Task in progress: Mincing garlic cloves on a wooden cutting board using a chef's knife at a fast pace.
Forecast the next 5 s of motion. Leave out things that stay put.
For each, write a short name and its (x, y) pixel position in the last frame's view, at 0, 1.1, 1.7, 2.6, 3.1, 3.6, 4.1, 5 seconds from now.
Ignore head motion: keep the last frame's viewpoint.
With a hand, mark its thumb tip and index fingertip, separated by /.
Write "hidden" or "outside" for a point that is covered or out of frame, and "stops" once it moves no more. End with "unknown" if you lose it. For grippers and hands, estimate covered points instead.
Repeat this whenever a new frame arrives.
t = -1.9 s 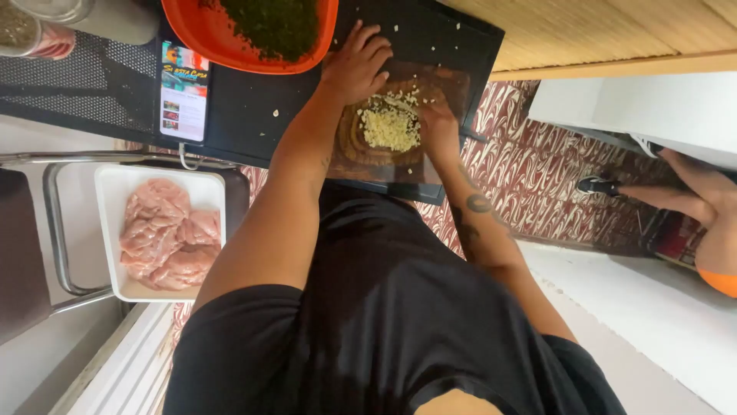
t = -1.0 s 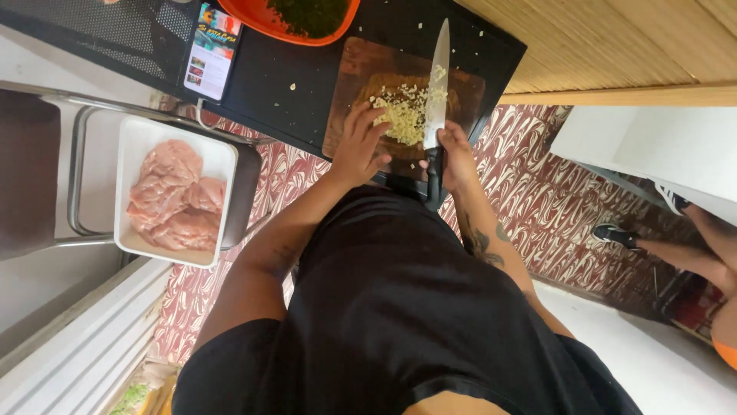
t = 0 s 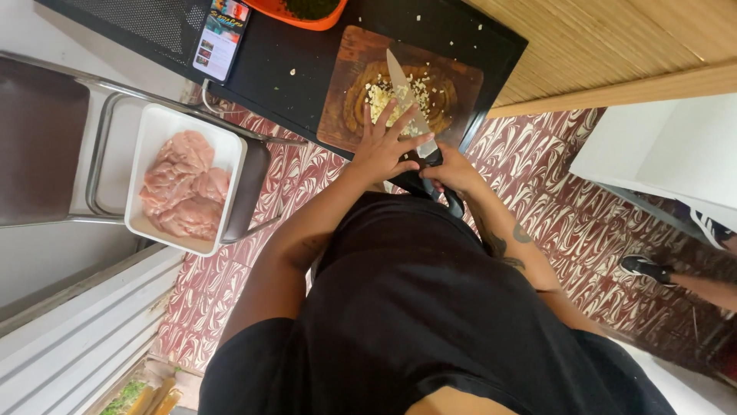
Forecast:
chef's knife with black handle: (421, 131) (444, 143) (434, 145) (434, 147) (430, 138) (440, 162) (431, 145) (408, 142)
left hand: (423, 170)/(433, 135) (402, 130)/(400, 77) (427, 157)/(427, 110) (327, 95)/(384, 87) (326, 104)/(378, 93) (274, 113)/(308, 86) (259, 126)/(286, 98) (250, 39)/(292, 34)
right hand: (421, 178)/(423, 158) (461, 180)/(464, 157) (447, 183)/(463, 163) (457, 180)/(460, 167) (452, 168)/(456, 159) (479, 174)/(480, 165) (461, 157)/(459, 146) (422, 169)/(429, 161)

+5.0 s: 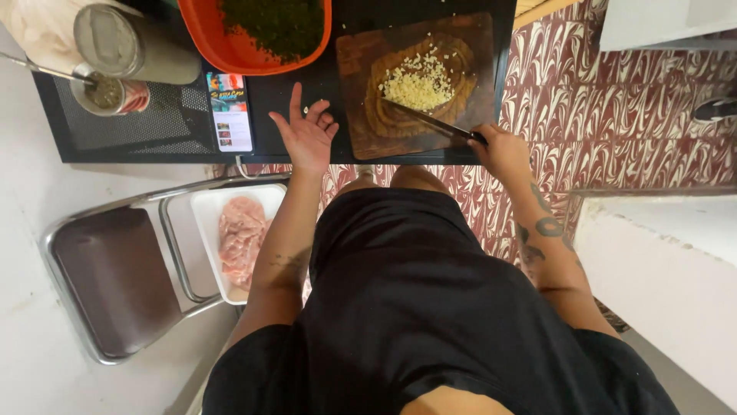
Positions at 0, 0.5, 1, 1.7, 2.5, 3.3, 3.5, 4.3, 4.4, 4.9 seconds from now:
chef's knife with black handle: (444, 126) (422, 141) (411, 133) (414, 132) (425, 132) (434, 119) (429, 123) (431, 114) (434, 111) (436, 107)
left hand: (269, 115)/(298, 86) (411, 65)/(416, 34) (416, 72)/(421, 45) (414, 65)/(421, 41) (397, 71)/(397, 48) (399, 72)/(396, 54) (401, 74)/(398, 57) (395, 72)/(390, 53) (392, 70)/(387, 52) (390, 67)/(383, 46)
right hand: (470, 144)/(473, 133) (443, 153)/(437, 163) (427, 143)/(424, 152) (431, 141)/(423, 147) (433, 132)/(430, 136) (443, 112)/(444, 127) (432, 115)/(430, 118) (447, 109)/(445, 128) (455, 109)/(448, 126) (458, 101)/(451, 122)

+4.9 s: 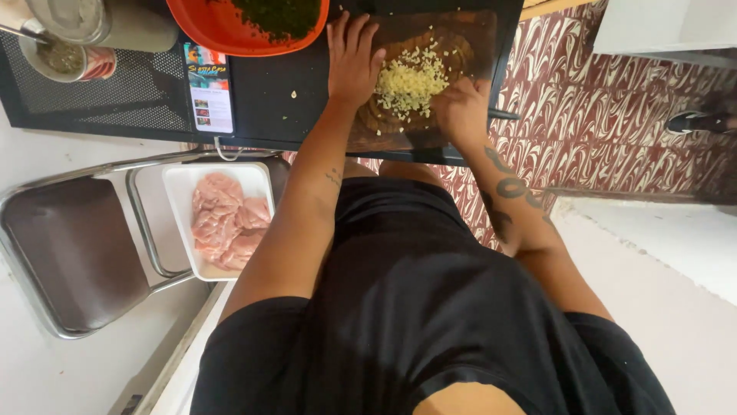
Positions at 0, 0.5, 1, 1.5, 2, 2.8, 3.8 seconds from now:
chef's knife with black handle: (428, 99) (423, 110) (425, 81) (422, 86) (421, 96) (420, 84) (418, 72)
left hand: (382, 50)/(377, 24) (385, 59)/(381, 33) (373, 42)/(363, 22) (371, 47)/(363, 26) (371, 55)/(370, 35) (366, 48)/(364, 31) (364, 48)/(358, 29)
right hand: (452, 96)/(441, 118) (445, 115)/(438, 128) (456, 84)/(444, 87) (448, 88)/(440, 101) (445, 97)/(435, 108) (446, 80)/(438, 94) (431, 57)/(426, 73)

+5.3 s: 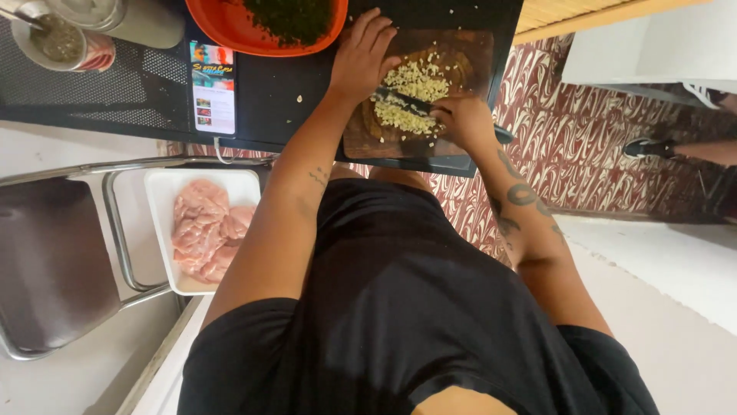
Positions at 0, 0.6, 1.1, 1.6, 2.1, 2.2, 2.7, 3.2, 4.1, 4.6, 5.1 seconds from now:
chef's knife with black handle: (427, 108) (455, 120) (454, 130) (469, 155) (480, 140) (475, 147) (474, 141) (507, 136) (474, 136) (458, 155) (456, 138)
left hand: (404, 57)/(395, 29) (435, 170)/(422, 128) (472, 186)/(469, 140) (436, 142)/(438, 102) (455, 144)/(438, 96) (481, 167)/(469, 114) (474, 161)/(473, 112) (439, 119)/(418, 80) (354, 135)/(406, 104) (293, 159)/(321, 113) (280, 182)/(301, 142)
right hand: (432, 107)/(434, 111) (455, 162)/(461, 125) (467, 170)/(465, 141) (487, 189)/(474, 159) (502, 179)/(495, 149) (492, 181)/(505, 159) (493, 182)/(515, 161) (525, 183)/(539, 157) (503, 159)/(497, 146) (509, 158)/(509, 150) (502, 136)/(500, 130)

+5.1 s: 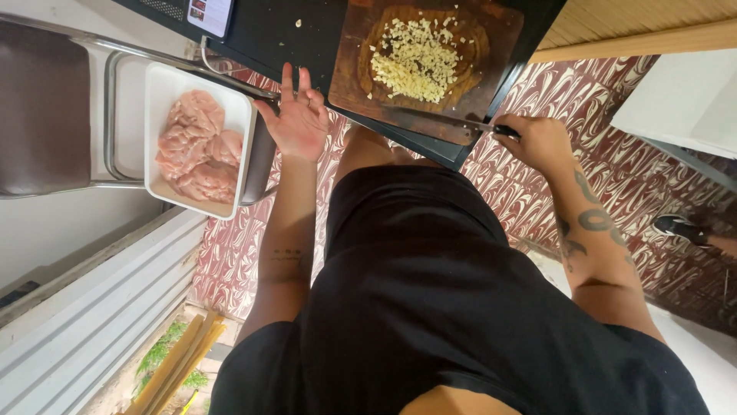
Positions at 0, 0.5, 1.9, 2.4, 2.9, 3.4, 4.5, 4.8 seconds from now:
chef's knife with black handle: (451, 121) (448, 102) (469, 35) (475, 84) (438, 107) (437, 119) (378, 108) (359, 96)
left hand: (254, 100)/(285, 64) (250, 109)/(275, 76) (243, 105)/(272, 76) (272, 30)/(315, 14) outside outside outside outside
right hand: (498, 133)/(499, 127) (489, 126)/(489, 108) (498, 62)/(503, 46) (483, 140)/(490, 113) (420, 155)/(433, 128) (411, 162)/(426, 141) (365, 149)/(377, 125) (352, 143)/(363, 121)

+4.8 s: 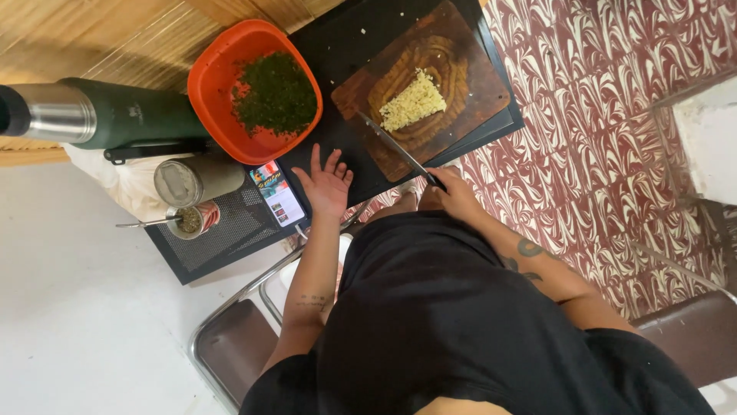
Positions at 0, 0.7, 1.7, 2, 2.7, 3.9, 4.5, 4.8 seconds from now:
chef's knife with black handle: (408, 158) (428, 139) (468, 93) (478, 95) (472, 97) (473, 113) (472, 114) (473, 107)
left hand: (291, 169)/(316, 146) (296, 161)/(322, 139) (319, 188)/(332, 161) (366, 154)/(344, 144) (419, 94)/(390, 79) (418, 104)/(396, 86) (423, 103)/(401, 87) (419, 98)/(397, 84)
right hand: (434, 188)/(425, 168) (444, 174)/(440, 152) (493, 83)/(484, 77) (496, 84)/(490, 82) (473, 90)/(473, 94) (480, 100)/(490, 112) (479, 102)/(485, 109) (481, 94)/(482, 102)

